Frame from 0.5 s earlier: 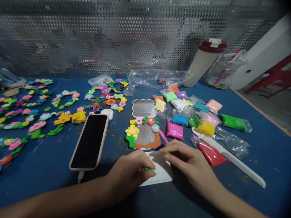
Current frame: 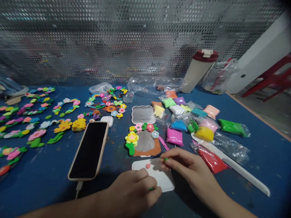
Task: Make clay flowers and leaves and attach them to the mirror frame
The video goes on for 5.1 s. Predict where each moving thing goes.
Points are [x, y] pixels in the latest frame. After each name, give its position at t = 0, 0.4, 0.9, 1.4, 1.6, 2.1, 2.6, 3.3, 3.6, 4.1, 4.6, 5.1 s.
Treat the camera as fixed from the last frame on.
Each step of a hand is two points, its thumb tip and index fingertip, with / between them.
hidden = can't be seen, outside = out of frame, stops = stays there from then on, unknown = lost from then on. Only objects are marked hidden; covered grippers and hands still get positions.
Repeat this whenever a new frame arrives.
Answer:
green clay leaf: [151, 189] [151, 187] [152, 185] [152, 183] [151, 181] [157, 185] stops
green clay leaf: [166, 159] [166, 160] [168, 161] [167, 162] [168, 163] [166, 167] [165, 171] [164, 171] [163, 169] [163, 171] [161, 171] [162, 167]
left hand: [157, 197]/[163, 195] [154, 195]/[162, 190] [155, 195]/[163, 191] [162, 197]/[162, 189] [162, 196]/[162, 188] [163, 173]/[168, 170] [163, 170]/[168, 169] [160, 169]/[168, 168] [158, 168]/[166, 167] [166, 175]/[166, 162] [162, 170]/[166, 167] [164, 173]/[167, 165]
right hand: [165, 161]/[162, 161] [164, 161]/[163, 163] [166, 158]/[166, 163] [165, 162]/[162, 158] [165, 162]/[165, 165] [163, 176]/[163, 162] [167, 169]/[162, 167] [164, 173]/[161, 181] [165, 168]/[158, 172] [164, 171]/[160, 173] [166, 176]/[158, 174] [170, 169]/[164, 169]

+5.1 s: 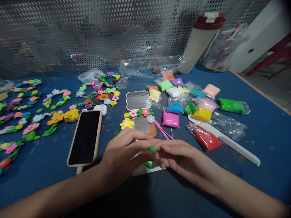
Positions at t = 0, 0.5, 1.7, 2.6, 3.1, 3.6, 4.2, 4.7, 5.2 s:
green clay leaf: [152, 149] [152, 152] [151, 157] [149, 151] [149, 146] [149, 145] [154, 154] [154, 145] [156, 152]
left hand: [155, 154]/[158, 147] [156, 155]/[159, 152] [155, 163]/[161, 155] [148, 153]/[158, 147] [151, 149]/[153, 132] [153, 149]/[151, 150] [154, 158]/[156, 161] [147, 141]/[154, 150] [152, 148]/[150, 165]
right hand: [160, 150]/[154, 151] [160, 151]/[156, 153] [168, 164]/[158, 157] [161, 157]/[146, 155] [165, 151]/[152, 142] [160, 151]/[154, 141] [160, 157]/[149, 153] [178, 125]/[173, 116] [160, 158]/[153, 150]

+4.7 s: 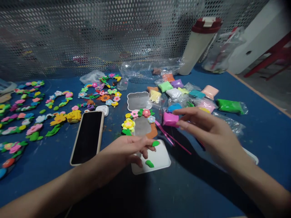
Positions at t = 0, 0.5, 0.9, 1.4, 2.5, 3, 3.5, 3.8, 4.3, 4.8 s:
green clay leaf: [156, 144] [157, 150] [159, 152] [160, 150] [162, 152] [164, 152] [165, 153] [164, 153] [157, 153] [155, 151]
left hand: [149, 140]/[156, 148] [154, 146]/[152, 163] [153, 149]/[150, 167] [152, 153]/[156, 161] [155, 156]/[160, 164] [155, 156]/[164, 160] [155, 158]/[164, 166] [156, 160]/[164, 165] [158, 153]/[160, 163] [156, 154]/[153, 168]
right hand: [178, 124]/[173, 116] [161, 156]/[155, 148] [161, 155]/[155, 150] [164, 152]/[156, 149] [159, 156]/[156, 153] [162, 153]/[157, 152] [161, 154]/[158, 152] [162, 153]/[158, 154] [156, 156]/[151, 152] [158, 152]/[155, 152]

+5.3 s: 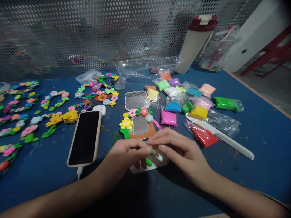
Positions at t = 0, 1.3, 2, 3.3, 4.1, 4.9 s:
green clay leaf: [153, 151] [149, 146] [146, 142] stops
pink plastic clay knife: [157, 125] [157, 125] [157, 125] [159, 120] [147, 142] [147, 140]
left hand: [152, 148]/[149, 163] [152, 144]/[160, 148] [150, 140]/[153, 146] [139, 135]/[151, 144] [138, 136]/[147, 155] [137, 134]/[156, 160]
right hand: [158, 147]/[149, 147] [161, 144]/[156, 134] [169, 133]/[174, 137] [171, 132]/[168, 132] [167, 144]/[157, 141] [167, 143]/[159, 143]

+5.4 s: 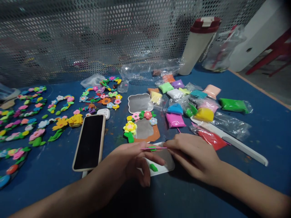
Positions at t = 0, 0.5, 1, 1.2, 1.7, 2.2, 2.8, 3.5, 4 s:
green clay leaf: [152, 149] [151, 149] [149, 147] [149, 146] [151, 151] [151, 151] [155, 156] [154, 160] hidden
pink plastic clay knife: [156, 148] [168, 143] [178, 135] [185, 146] [185, 141] [174, 145] [168, 139] [169, 149] [170, 154]
left hand: [147, 142]/[164, 157] [150, 147]/[162, 150] [149, 144]/[162, 150] [152, 144]/[163, 154] [152, 146]/[164, 153] [150, 145]/[163, 152] [164, 162]/[171, 166] [163, 168]/[170, 171] [163, 168]/[171, 171]
right hand: [173, 149]/[165, 151] [172, 146]/[164, 143] [172, 159]/[171, 139] [176, 151]/[172, 147] [180, 137]/[179, 147] [163, 149]/[164, 153] [160, 141]/[158, 149] [156, 156]/[157, 163] [157, 160]/[156, 166]

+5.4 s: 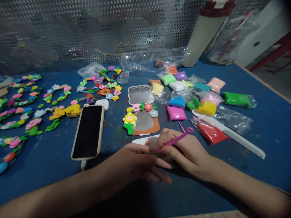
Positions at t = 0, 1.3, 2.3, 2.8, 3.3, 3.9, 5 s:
green clay leaf: [157, 153] [154, 149] [152, 133] [152, 133] [153, 136] [154, 138] [153, 139]
pink plastic clay knife: [175, 140] [201, 134] [184, 162] [187, 161] [190, 162] [189, 166] [188, 171]
left hand: [160, 157]/[171, 163] [164, 155]/[172, 158] [147, 150]/[163, 129] [149, 148]/[165, 131] unknown
right hand: [163, 147]/[160, 155] [174, 139]/[172, 143] [163, 148]/[153, 148] [166, 149]/[158, 147] [168, 149]/[160, 148] [167, 151]/[157, 151] [160, 162]/[154, 154]

